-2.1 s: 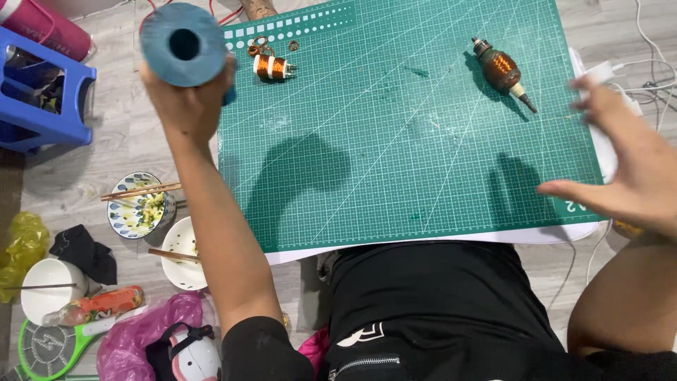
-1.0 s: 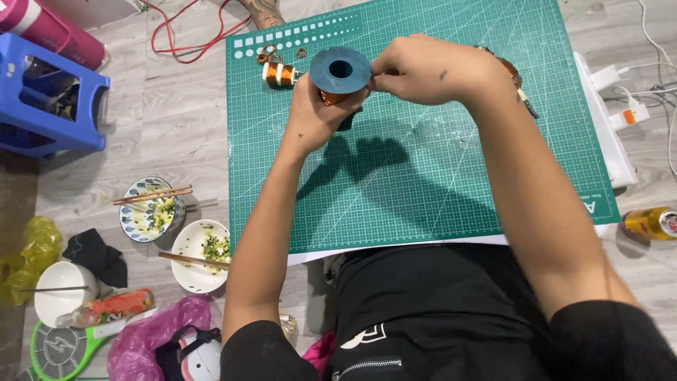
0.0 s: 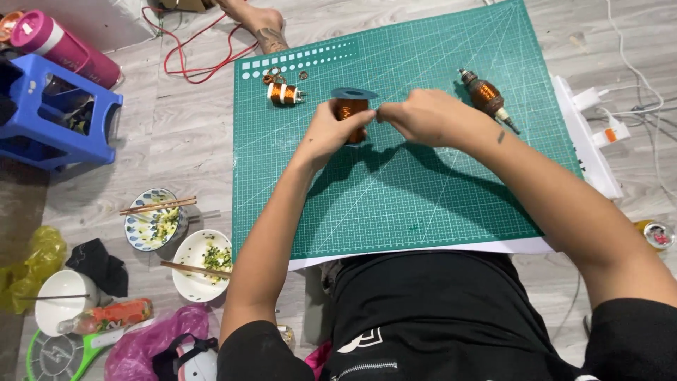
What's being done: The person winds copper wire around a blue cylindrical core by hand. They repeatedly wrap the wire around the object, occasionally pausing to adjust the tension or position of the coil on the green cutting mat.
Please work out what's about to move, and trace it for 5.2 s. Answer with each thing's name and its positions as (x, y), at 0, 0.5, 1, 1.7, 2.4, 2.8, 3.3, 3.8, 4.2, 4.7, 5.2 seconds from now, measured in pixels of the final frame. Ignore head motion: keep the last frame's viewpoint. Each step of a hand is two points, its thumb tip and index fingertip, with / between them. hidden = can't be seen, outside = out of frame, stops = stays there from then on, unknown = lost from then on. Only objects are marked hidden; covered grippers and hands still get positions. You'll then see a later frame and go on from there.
blue spool of copper wire: (352, 114) (357, 119) (386, 139) (381, 120) (372, 121) (404, 139) (357, 107) (385, 124) (353, 104) (386, 133) (388, 133)
left hand: (376, 112)/(363, 108) (373, 139)/(360, 121) (380, 161)/(388, 121) (380, 132)/(379, 91) (366, 131)/(370, 106) (398, 127)/(403, 115) (348, 116)/(350, 87) (380, 126)/(386, 100) (346, 118)/(349, 81) (373, 127)/(389, 114) (376, 135)/(394, 110)
right hand: (392, 117)/(380, 115) (400, 123)/(399, 127) (417, 108)/(390, 106) (409, 127)/(412, 131) (406, 119)/(398, 122) (420, 90)/(415, 96) (395, 148)/(396, 151) (409, 114)/(397, 120) (384, 145)/(386, 152) (403, 110)/(399, 118) (409, 109)/(401, 112)

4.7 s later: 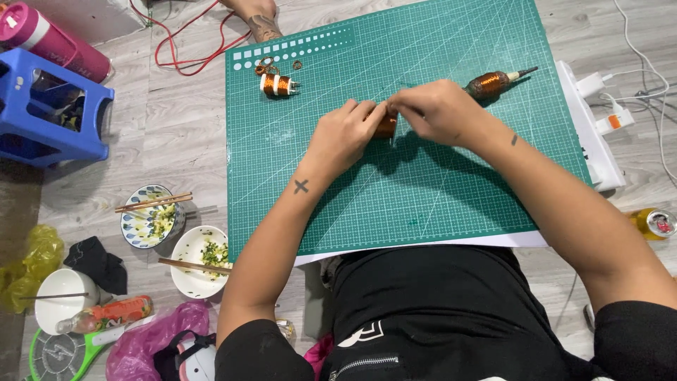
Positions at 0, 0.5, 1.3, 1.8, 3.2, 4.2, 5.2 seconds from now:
blue spool of copper wire: (381, 124) (383, 123) (362, 103) (354, 100) (327, 90) (316, 84) (222, 75)
copper-wound motor armature with long shaft: (489, 85) (489, 85) (489, 85) (472, 88) (465, 63) (486, 21) (484, 34)
left hand: (367, 118)/(383, 103) (370, 126)/(388, 100) (385, 124)/(374, 97) (376, 118)/(365, 94) (352, 103)/(336, 83) (344, 96)/(325, 75) (242, 63)/(228, 62)
right hand: (398, 99)/(394, 108) (404, 98)/(396, 102) (418, 105)/(416, 96) (487, 106)/(483, 78) (485, 77)/(461, 64) (487, 17)/(485, 16) (493, 17)/(485, 19)

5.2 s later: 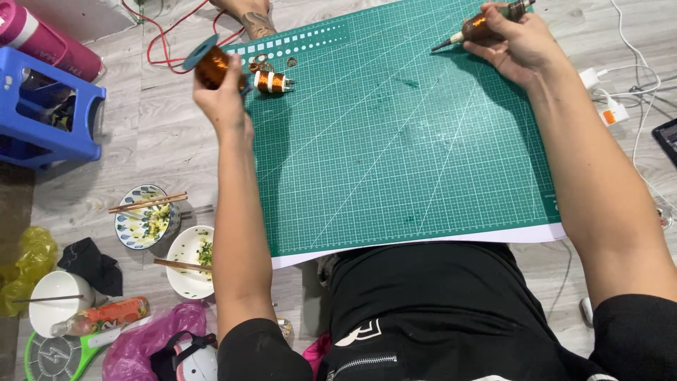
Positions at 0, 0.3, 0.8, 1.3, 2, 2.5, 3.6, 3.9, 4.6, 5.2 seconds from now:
blue spool of copper wire: (216, 69) (174, 75) (145, 64) (347, 95) (344, 95) (374, 117) (381, 121) (367, 100) (384, 126) (347, 93)
copper-wound motor armature with long shaft: (483, 28) (467, 36) (455, 53) (468, 51) stops
left hand: (236, 57)/(222, 55) (189, 63)/(174, 62) (174, 49)/(145, 45) (369, 116)/(356, 87) (358, 117)/(343, 83) (364, 126)/(378, 93) (367, 125)/(386, 96) (367, 105)/(367, 71) (377, 140)/(387, 95) (370, 107)/(349, 71)
right hand: (493, 9)/(484, 12) (473, 26)/(468, 20) (462, 67)/(459, 29) (377, 127)/(351, 92) (381, 117)/(372, 116) (406, 73)/(395, 82) (402, 83)/(396, 92) (396, 115)/(397, 119) (399, 86)/(387, 92) (381, 97)/(377, 109)

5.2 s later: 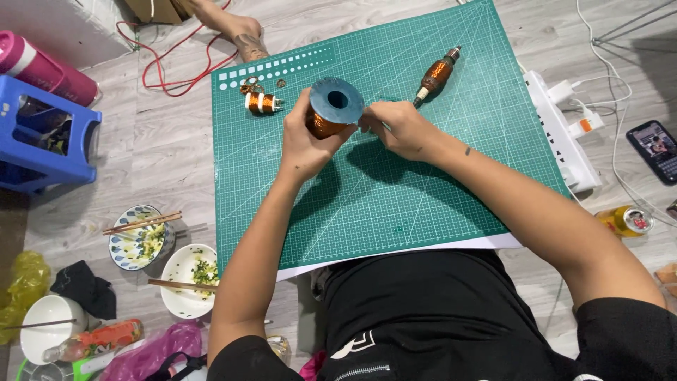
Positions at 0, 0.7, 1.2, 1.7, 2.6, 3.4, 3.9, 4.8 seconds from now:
blue spool of copper wire: (332, 112) (321, 111) (349, 124) (352, 132) (348, 133) (350, 107) (342, 111) (334, 122)
left hand: (355, 124)/(333, 92) (326, 125)/(312, 93) (353, 123)/(351, 109) (345, 126)/(355, 116) (349, 153)/(350, 107) (356, 123)/(342, 95) (355, 115)/(349, 97) (366, 136)/(352, 115)
right hand: (365, 115)/(361, 126) (365, 129)/(365, 131) (363, 128)/(362, 125) (367, 123)/(365, 125) (368, 115)/(358, 117) (382, 89)/(369, 94) (377, 98)/(368, 104) (364, 117)/(360, 118)

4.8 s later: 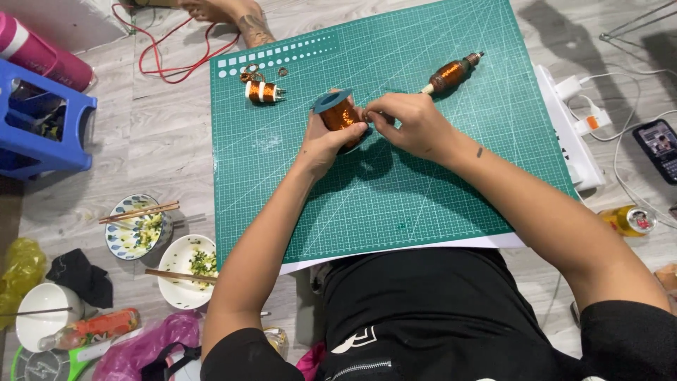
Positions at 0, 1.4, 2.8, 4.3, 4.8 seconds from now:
blue spool of copper wire: (338, 114) (337, 118) (339, 123) (324, 100) (357, 139)
left hand: (371, 129)/(356, 107) (365, 123)/(362, 118) (360, 116)/(353, 108) (292, 90)/(319, 86) (341, 107)/(358, 116)
right hand: (370, 109)/(365, 110) (373, 125)/(368, 124) (380, 105)/(375, 101) (358, 140)/(356, 146) (387, 96)/(373, 98)

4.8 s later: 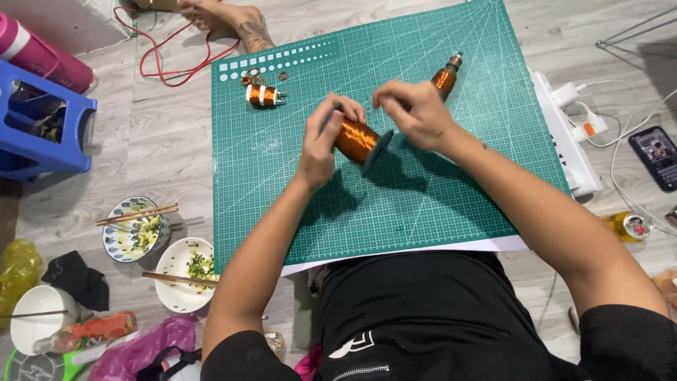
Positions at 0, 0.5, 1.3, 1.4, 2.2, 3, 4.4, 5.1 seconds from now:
blue spool of copper wire: (355, 141) (360, 136) (336, 125) (331, 118) (356, 140) (357, 143) (331, 109) (324, 113)
left hand: (340, 109)/(356, 118) (350, 118)/(352, 117) (303, 105)/(320, 108) (310, 102)/(316, 105) (352, 116)/(351, 121) (346, 115)/(352, 118) (294, 89)/(316, 94) (296, 85)/(311, 91)
right hand: (384, 99)/(370, 102) (378, 112)/(363, 114) (359, 163)/(353, 165) (353, 173)/(333, 172) (375, 126)/(360, 127) (375, 149)/(365, 144) (363, 135)/(360, 138) (352, 151)/(344, 158)

